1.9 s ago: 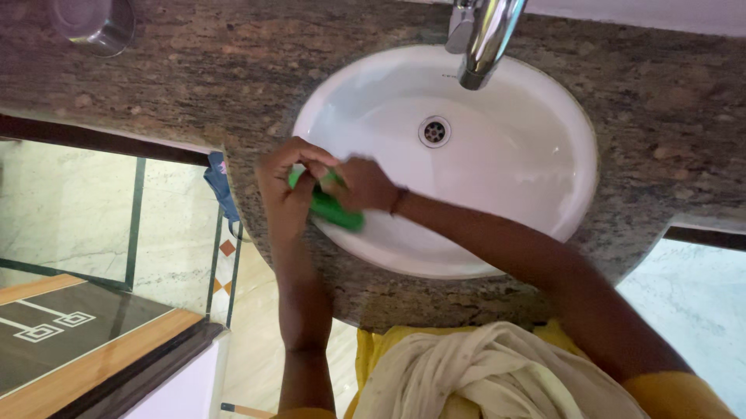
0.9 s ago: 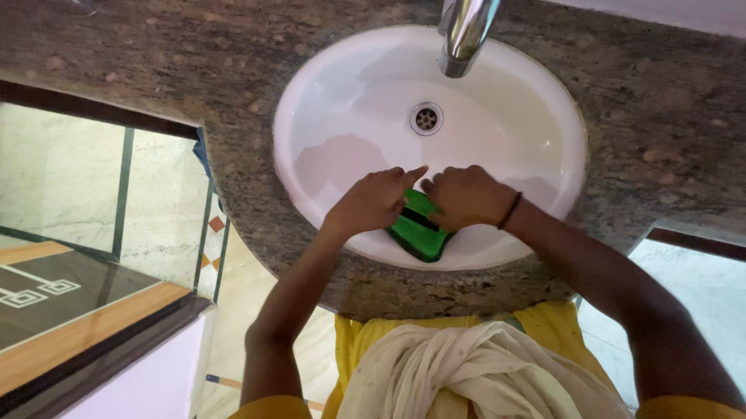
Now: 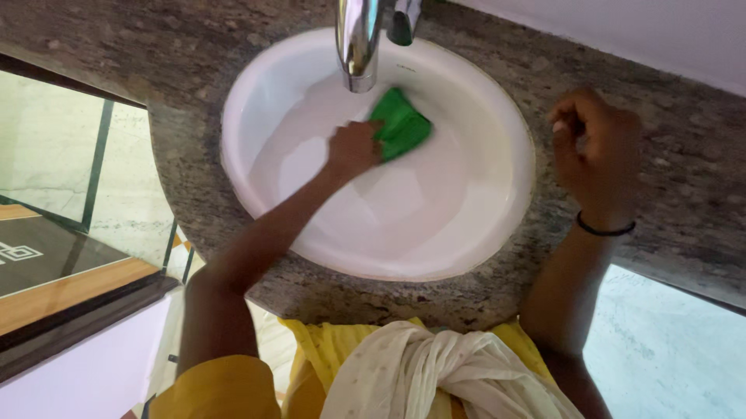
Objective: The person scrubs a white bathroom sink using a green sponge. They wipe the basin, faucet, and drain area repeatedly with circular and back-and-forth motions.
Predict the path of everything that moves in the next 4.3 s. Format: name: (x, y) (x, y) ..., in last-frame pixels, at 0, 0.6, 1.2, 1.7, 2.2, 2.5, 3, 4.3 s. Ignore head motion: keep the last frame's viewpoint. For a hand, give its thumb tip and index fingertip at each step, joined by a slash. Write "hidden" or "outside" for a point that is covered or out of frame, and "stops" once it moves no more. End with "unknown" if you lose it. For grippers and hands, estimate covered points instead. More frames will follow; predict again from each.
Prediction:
green scrub sponge with handle: (396, 126) (355, 115) (338, 161) (408, 227) (434, 152) (370, 221) (454, 182) (382, 120)
left hand: (379, 147)/(384, 124) (335, 132)/(339, 114) (323, 157)/(333, 144) (383, 212)/(403, 207) (409, 162)/(416, 142) (350, 202)/(370, 196) (425, 188)/(441, 166) (352, 137)/(370, 106)
right hand: (556, 117)/(557, 124) (556, 129)/(547, 130) (551, 143)/(544, 135) (554, 147)/(546, 134) (551, 149)/(546, 136) (549, 153)/(546, 139) (548, 158)/(544, 143) (554, 162)/(551, 145)

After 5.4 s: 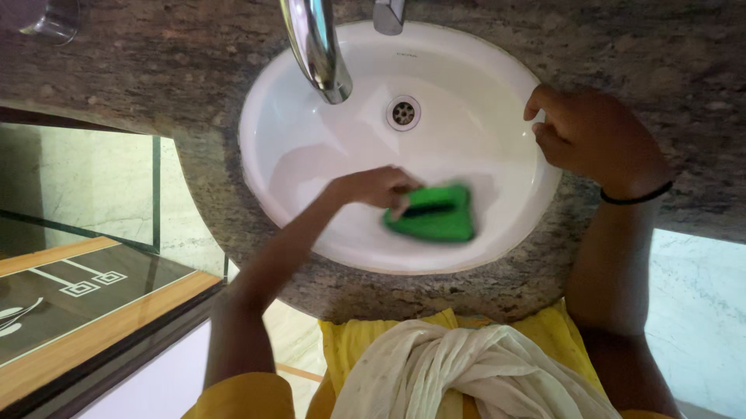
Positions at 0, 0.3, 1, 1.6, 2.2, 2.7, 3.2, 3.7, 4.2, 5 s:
green scrub sponge with handle: (432, 213) (331, 153) (381, 216) (438, 138) (370, 199) (372, 202) (324, 232) (345, 85) (532, 185) (497, 189)
left hand: (406, 209)/(426, 195) (311, 165)/(316, 141) (352, 207)/(383, 196) (409, 152)/(425, 122) (279, 211)/(304, 177) (236, 240)/(204, 189) (216, 195)/(195, 136) (251, 193)/(237, 147) (245, 195)/(234, 157) (254, 201)/(257, 165)
right hand: (539, 128)/(534, 111) (542, 130)/(535, 112) (535, 136)/(534, 119) (530, 134)/(529, 117) (394, 189)/(386, 171) (377, 197)/(380, 178) (334, 225)/(329, 201) (342, 102)/(347, 85) (514, 195)/(536, 174) (501, 189)/(519, 172)

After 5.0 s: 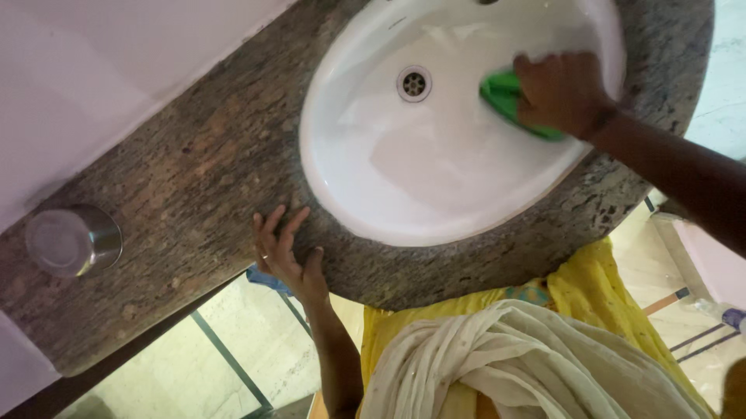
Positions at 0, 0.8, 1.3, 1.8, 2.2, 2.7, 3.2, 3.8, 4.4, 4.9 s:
green scrub sponge with handle: (519, 104) (495, 55) (499, 217) (424, 211) (343, 83) outside (338, 111) (550, 135) (336, 180) (433, 90)
left hand: (320, 243)/(305, 213) (321, 245)/(308, 208) (319, 246)/(307, 210) (310, 232)/(281, 198) (319, 236)/(288, 196) (323, 231)/(300, 191) (327, 231)/(294, 193) (320, 234)/(289, 196) (340, 241)/(301, 217) (333, 251)/(297, 224)
right hand: (522, 101)/(530, 75) (484, 66)/(488, 32) (497, 210)/(472, 195) (423, 205)/(412, 193) (355, 90)/(352, 76) outside (344, 102)/(339, 79) (540, 127)/(524, 115) (341, 163)/(335, 150) (422, 85)/(436, 74)

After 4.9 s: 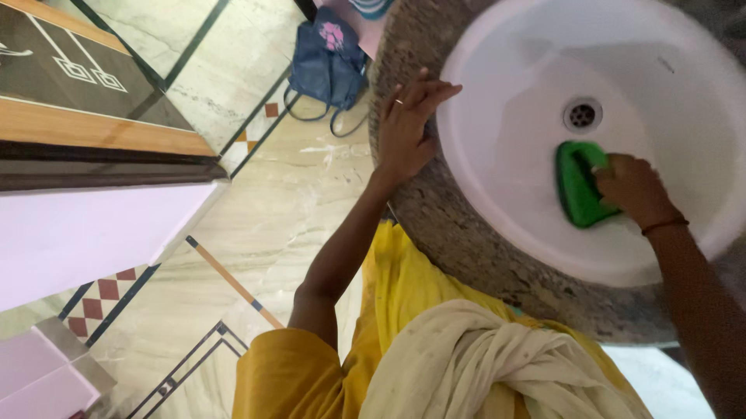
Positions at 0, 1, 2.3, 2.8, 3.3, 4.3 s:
green scrub sponge with handle: (585, 183) (502, 216) (476, 189) (567, 150) (473, 132) (490, 96)
left hand: (424, 134)/(454, 85) (487, 193)/(517, 169) (458, 173)/(477, 167) (521, 152)/(552, 137) (450, 125)/(465, 111) (469, 100)/(476, 86)
right hand: (592, 171)/(601, 181) (524, 215)/(531, 192) outside outside outside outside/(735, 168)

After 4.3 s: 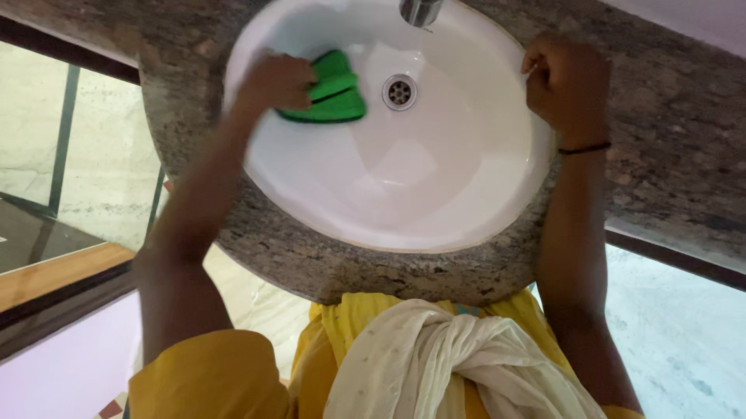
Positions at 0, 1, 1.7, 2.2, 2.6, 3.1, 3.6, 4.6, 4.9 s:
green scrub sponge with handle: (325, 92) (444, 125) (395, 85) (412, 167) (406, 157) (401, 194) (436, 112) (431, 140) (367, 207)
left hand: (307, 104)/(308, 88) (407, 137)/(428, 115) (368, 114)/(373, 89) (376, 169)/(399, 149) (361, 155)/(390, 142) (318, 111)/(356, 92) (311, 107)/(352, 92) (297, 104)/(344, 87) (272, 77)/(315, 56)
right hand: (552, 65)/(533, 72) (547, 80)/(536, 83) (546, 85)/(536, 88) (544, 89)/(533, 89) (482, 104)/(474, 94) (419, 181)/(411, 169) (450, 119)/(460, 108) (445, 156)/(447, 122) (379, 202)/(380, 184)

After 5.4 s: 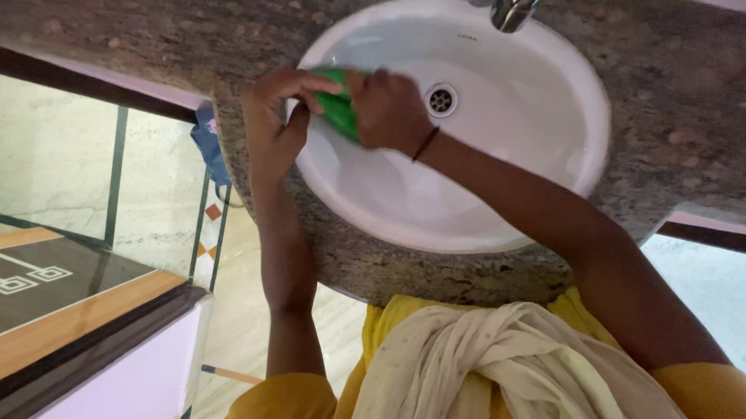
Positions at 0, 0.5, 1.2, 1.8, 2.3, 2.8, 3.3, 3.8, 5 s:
green scrub sponge with handle: (338, 102) (485, 169) (339, 134) (539, 181) (350, 196) (438, 37) (505, 96) (371, 179) (390, 236)
left hand: (301, 110)/(331, 86) (307, 120)/(346, 93) (319, 120)/(364, 92) (325, 126)/(370, 102) (315, 121)/(357, 101) (322, 129)/(364, 107) (327, 132)/(371, 112) (321, 139)/(369, 113) (309, 137)/(360, 118)
right hand: (356, 114)/(357, 81) (506, 173)/(501, 135) (365, 134)/(351, 113) (538, 180)/(540, 150) (372, 189)/(359, 159) (451, 67)/(452, 63) (480, 130)/(483, 112) (382, 163)/(372, 145) (407, 225)/(380, 220)

